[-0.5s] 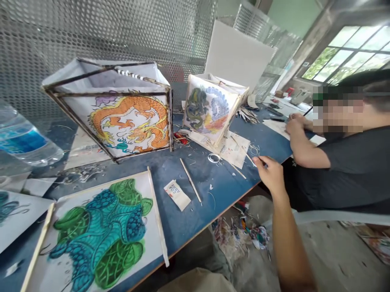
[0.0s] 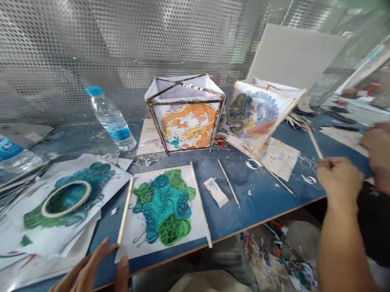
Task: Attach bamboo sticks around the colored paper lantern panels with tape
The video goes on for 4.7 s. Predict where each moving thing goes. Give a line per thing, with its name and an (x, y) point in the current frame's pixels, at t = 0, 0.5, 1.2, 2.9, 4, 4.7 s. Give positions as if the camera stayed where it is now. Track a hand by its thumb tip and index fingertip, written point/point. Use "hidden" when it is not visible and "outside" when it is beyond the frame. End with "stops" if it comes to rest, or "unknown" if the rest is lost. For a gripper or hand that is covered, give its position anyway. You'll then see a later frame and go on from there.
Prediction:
bamboo stick: (316, 145) (169, 239) (175, 243) (224, 184) hidden (226, 184)
roll of white tape: (66, 199) (66, 199) (66, 199) (63, 202) (157, 186) (148, 180)
right hand: (319, 161)/(320, 163) (210, 229)/(205, 233) (213, 230)/(207, 230) (253, 196)/(250, 197) (174, 178)/(165, 170) (175, 178)/(168, 164)

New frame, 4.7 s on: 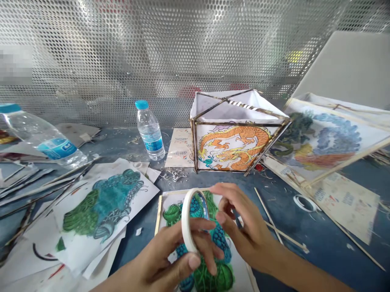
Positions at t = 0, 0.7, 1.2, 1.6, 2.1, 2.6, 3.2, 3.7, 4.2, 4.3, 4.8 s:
roll of white tape: (196, 225) (202, 211) (218, 234) (209, 237) (199, 240) (195, 253) outside outside outside (187, 286) (195, 260)
left hand: (197, 255)/(217, 228) (178, 198)/(189, 209) (188, 230)/(196, 234) (182, 225)/(194, 226) (186, 226)/(198, 229) (179, 225)/(198, 229) outside unknown
right hand: (218, 216)/(210, 194) (222, 222)/(219, 212) (218, 249)/(216, 216) (227, 252)/(212, 221) (220, 246)/(220, 253) (218, 258)/(220, 267) outside unknown

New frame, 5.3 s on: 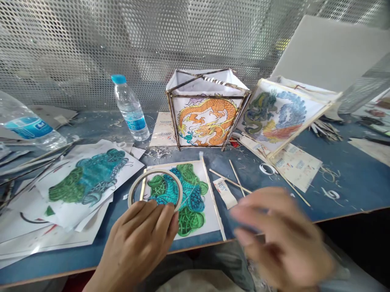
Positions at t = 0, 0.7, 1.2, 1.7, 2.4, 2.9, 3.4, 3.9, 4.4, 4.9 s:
bamboo stick: (234, 183) (234, 183) (234, 183) (234, 183) (234, 183) (234, 183) (234, 183) (234, 183) (234, 183) (244, 175)
roll of white tape: (155, 191) (157, 192) (122, 188) (84, 183) stops
strip of white tape: (208, 211) (219, 202) (263, 204) (252, 196) (257, 228) (248, 263) (240, 216) (237, 176) (235, 179) (235, 179)
left hand: (175, 212)/(175, 215) (171, 219)/(172, 209) unknown
right hand: (239, 215)/(230, 202) (191, 216)/(185, 214) (226, 215)/(222, 220) (279, 204)/(257, 199) (295, 221)/(286, 217) (259, 214)/(231, 191) (282, 221)/(271, 209) (267, 184)/(264, 189) (260, 188)/(260, 188) (259, 190)/(260, 191)

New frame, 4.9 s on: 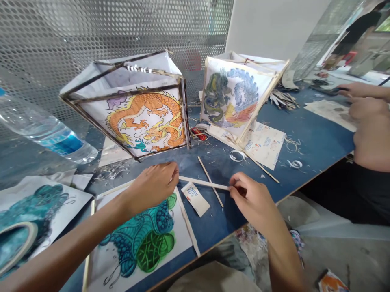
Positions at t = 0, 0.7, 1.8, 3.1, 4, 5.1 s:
bamboo stick: (204, 184) (205, 184) (215, 191) (205, 219) outside hidden
strip of white tape: (204, 182) (205, 183) (216, 194) (205, 227) hidden hidden
left hand: (177, 172)/(174, 179) (177, 173)/(176, 179) (175, 182)/(176, 186) (124, 233)/(67, 263) unknown
right hand: (230, 187)/(231, 188) (230, 186)/(229, 189) (253, 208)/(248, 211) (263, 221)/(258, 221) outside unknown

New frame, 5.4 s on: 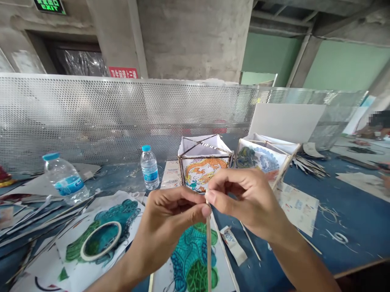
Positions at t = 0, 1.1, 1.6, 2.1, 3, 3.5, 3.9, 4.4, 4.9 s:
bamboo stick: (208, 242) (199, 215) (198, 213) (197, 207) (199, 203) (197, 205) (188, 196) (195, 205) (196, 204)
strip of white tape: (208, 242) (198, 205) (197, 202) (197, 198) (198, 196) (196, 199) (188, 188) (196, 197) (197, 197)
left hand: (217, 219)/(209, 208) (207, 200)/(202, 203) (208, 204)/(200, 202) (208, 201)/(200, 197) (204, 192)/(200, 192) (200, 186)/(197, 187) (188, 180)/(186, 182) (196, 186)/(193, 188) (192, 181)/(189, 184)
right hand: (202, 201)/(212, 204) (203, 187)/(205, 197) (203, 187)/(203, 196) (203, 186)/(201, 191) (204, 184)/(203, 191) (199, 179)/(201, 185) (196, 182)/(195, 186) (203, 181)/(197, 181) (198, 183)/(192, 186)

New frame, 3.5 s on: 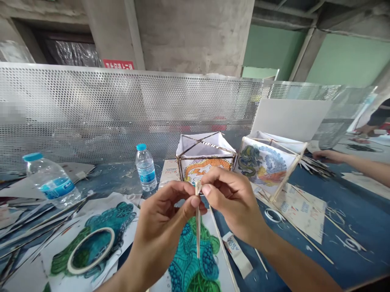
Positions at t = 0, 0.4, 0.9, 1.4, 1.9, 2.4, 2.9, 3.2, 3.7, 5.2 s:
bamboo stick: (198, 222) (187, 210) (197, 223) (197, 220) (199, 228) (206, 231) (193, 200) (188, 196) (152, 181) (142, 278)
strip of white tape: (198, 222) (187, 210) (197, 223) (197, 220) (200, 228) (206, 230) (194, 200) (190, 197) (169, 195) (297, 235)
left hand: (202, 197)/(199, 197) (187, 190)/(184, 191) (197, 197)/(193, 199) (191, 190)/(188, 192) (193, 194)/(193, 192) (200, 208)/(195, 194) (190, 199)/(195, 201) (182, 188)/(185, 189) (118, 159)/(121, 160) (38, 245)/(43, 237)
right hand: (201, 188)/(203, 196) (197, 192)/(196, 197) (206, 191)/(199, 192) (199, 192)/(191, 196) (202, 195)/(195, 190) (200, 203)/(196, 200) (199, 203)/(198, 205) (198, 200)/(194, 205) (192, 207)/(194, 214) outside

